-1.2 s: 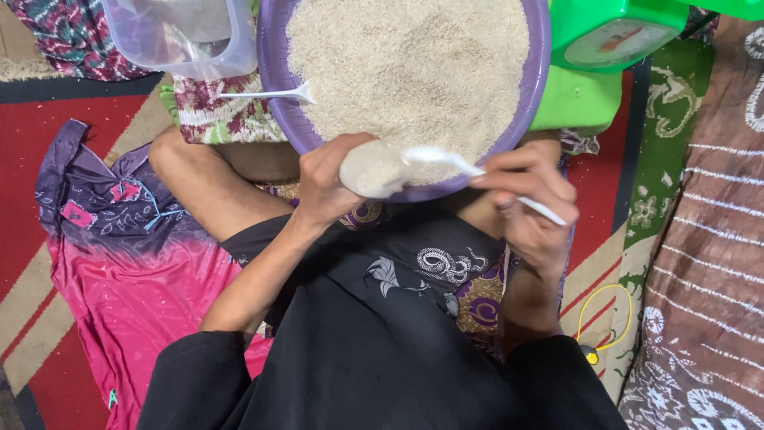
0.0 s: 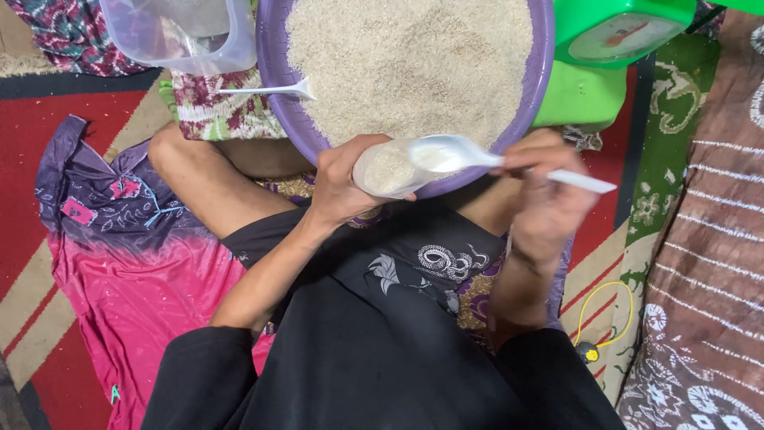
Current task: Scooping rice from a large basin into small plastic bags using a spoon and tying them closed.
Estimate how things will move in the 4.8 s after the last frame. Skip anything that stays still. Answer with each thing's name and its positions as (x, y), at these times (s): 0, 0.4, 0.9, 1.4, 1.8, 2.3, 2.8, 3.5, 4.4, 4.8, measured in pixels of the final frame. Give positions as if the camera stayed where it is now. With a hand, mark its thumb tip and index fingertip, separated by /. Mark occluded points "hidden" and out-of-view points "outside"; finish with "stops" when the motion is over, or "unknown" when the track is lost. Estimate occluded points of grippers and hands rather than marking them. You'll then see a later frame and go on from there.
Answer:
small clear plastic bag of rice: (386, 170) (338, 142) (344, 155) (383, 166) (370, 154) (372, 148) (392, 173) (416, 155) stops
white plastic spoon: (495, 161) (520, 133) (477, 138) (494, 159) (519, 140) (468, 139) stops
left hand: (413, 191)/(392, 146) (380, 164)/(344, 119) (374, 164)/(336, 125) (394, 170)/(376, 140) (398, 185)/(369, 134) (403, 193)/(378, 130) (408, 195)/(397, 143) (422, 173)/(416, 120) (404, 173)/(399, 119) (404, 167)/(402, 118)
right hand: (540, 166)/(503, 161) (557, 143)/(525, 134) (498, 132)/(475, 136) (537, 164)/(499, 155) (565, 152)/(520, 140) (542, 129)/(596, 101) (444, 188)/(438, 166) (463, 185)/(450, 158) (427, 168)/(445, 105) (431, 184)/(437, 179)

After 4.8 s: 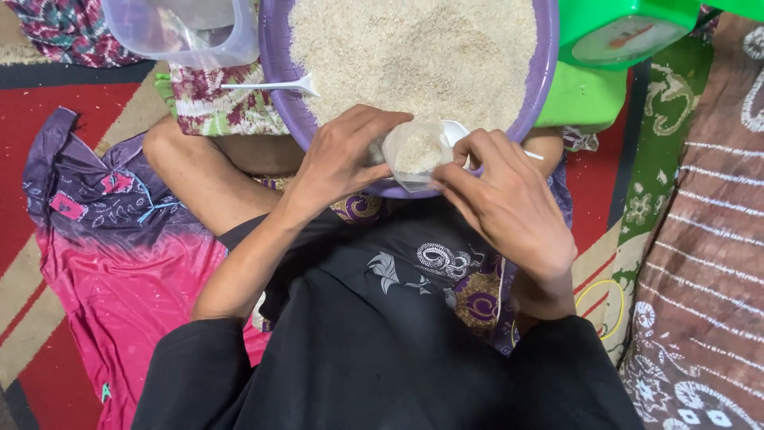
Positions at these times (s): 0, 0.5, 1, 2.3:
left hand: (410, 167)/(409, 118) (402, 174)/(406, 112) (392, 171)/(403, 117) (404, 170)/(408, 122)
right hand: (439, 184)/(445, 179) (436, 191)/(464, 103) (443, 175)/(464, 95) (423, 163)/(429, 128)

